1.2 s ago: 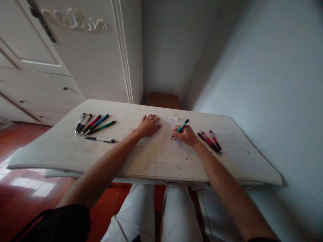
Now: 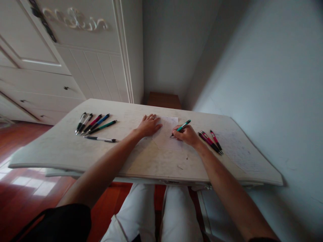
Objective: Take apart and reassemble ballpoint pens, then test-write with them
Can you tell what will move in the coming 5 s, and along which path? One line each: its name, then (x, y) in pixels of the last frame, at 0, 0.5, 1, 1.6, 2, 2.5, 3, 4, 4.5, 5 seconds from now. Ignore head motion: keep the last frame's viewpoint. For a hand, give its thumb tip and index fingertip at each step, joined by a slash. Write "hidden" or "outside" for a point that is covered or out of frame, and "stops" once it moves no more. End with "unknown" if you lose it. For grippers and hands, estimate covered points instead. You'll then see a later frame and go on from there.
green ballpoint pen: (181, 128) (181, 128) (181, 128) (181, 127) (181, 127) (181, 128) (194, 120) (187, 119) (185, 120) (183, 121)
right hand: (174, 132)/(173, 135) (174, 131)/(174, 135) (174, 132)/(174, 135) (174, 132)/(174, 135) (174, 131)/(174, 135) (173, 131)/(175, 135) (185, 118)/(185, 117) (180, 119)/(181, 126) (180, 120)/(187, 111) (180, 119)/(191, 110)

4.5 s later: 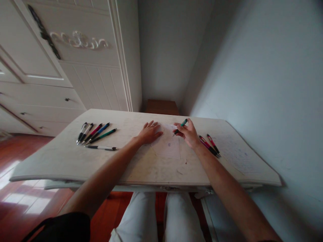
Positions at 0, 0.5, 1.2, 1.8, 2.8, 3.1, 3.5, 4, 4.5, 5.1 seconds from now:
green ballpoint pen: (182, 126) (181, 127) (180, 128) (179, 129) (182, 130) (181, 128) (190, 124) (189, 125) (177, 124) (183, 124)
right hand: (177, 126)/(183, 117) (177, 125)/(188, 115) (175, 127)/(183, 118) (175, 128)/(183, 119) (178, 125)/(177, 124) (178, 124)/(178, 123) (184, 120)/(183, 123) (186, 119)/(183, 125) (177, 128)/(176, 119) (182, 127)/(180, 118)

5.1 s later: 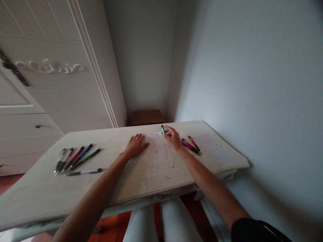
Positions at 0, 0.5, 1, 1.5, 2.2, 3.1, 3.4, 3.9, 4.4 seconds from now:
green ballpoint pen: (165, 132) (176, 128) (192, 133) (192, 138) (192, 146) stops
white ballpoint pen with black grip: (85, 172) (85, 172) (85, 172) (85, 172) (85, 172) (85, 172) (85, 172) (88, 175) (114, 149)
right hand: (165, 135)/(163, 127) (176, 130)/(173, 124) (191, 133)/(190, 130) (191, 139)/(190, 137) (200, 135)/(198, 134) (152, 144)/(156, 150) (157, 136)/(160, 143) (161, 135)/(161, 141) (163, 134)/(161, 139)

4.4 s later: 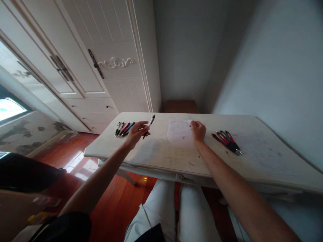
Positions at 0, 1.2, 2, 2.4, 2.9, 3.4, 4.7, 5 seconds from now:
white ballpoint pen with black grip: (149, 126) (181, 124) (183, 123) (179, 121) (176, 127) (175, 126) (182, 123) (181, 124)
left hand: (149, 127)/(149, 124) (181, 123)/(179, 123) (176, 117)/(181, 121) (173, 115)/(177, 118) (177, 118)/(177, 124) (176, 116)/(179, 122) (183, 126)/(179, 124) (182, 123)/(179, 126)
right hand: (194, 122)/(191, 127) (222, 118)/(215, 121) (227, 121)/(220, 120) (225, 120)/(219, 119) (200, 115)/(197, 119) (188, 121)/(189, 125) (194, 117)/(196, 127) (194, 118)/(195, 128)

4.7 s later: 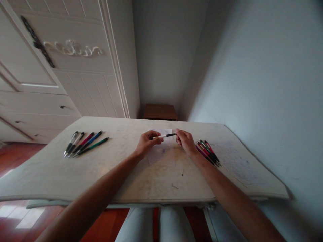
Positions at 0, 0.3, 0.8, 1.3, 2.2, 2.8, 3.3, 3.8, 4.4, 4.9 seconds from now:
left hand: (164, 139)/(160, 136) (163, 136)/(160, 138) (161, 134)/(157, 142) (164, 139)/(158, 133) (157, 134)/(154, 142) (154, 129)/(149, 145) (159, 134)/(157, 131) (159, 137)/(160, 135) (160, 136)/(159, 136) (157, 132)/(156, 139)

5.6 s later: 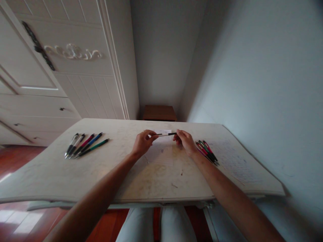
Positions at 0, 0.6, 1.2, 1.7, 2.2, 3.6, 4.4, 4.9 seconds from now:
white ballpoint pen with black grip: (164, 134) (164, 134) (162, 133) (156, 129) (157, 132) (161, 135) (163, 138) (164, 136)
left hand: (158, 135)/(156, 137) (158, 135)/(157, 136) (155, 132)/(155, 137) (151, 128)/(151, 129) (153, 129)/(151, 129) (156, 132)/(155, 132) (158, 135)/(155, 141) (160, 135)/(158, 128)
right hand: (177, 129)/(175, 137) (177, 129)/(175, 137) (176, 129)/(175, 137) (175, 134)/(175, 133) (174, 139)/(171, 138) (172, 134)/(169, 135) (172, 142)/(165, 142) (172, 140)/(167, 142)

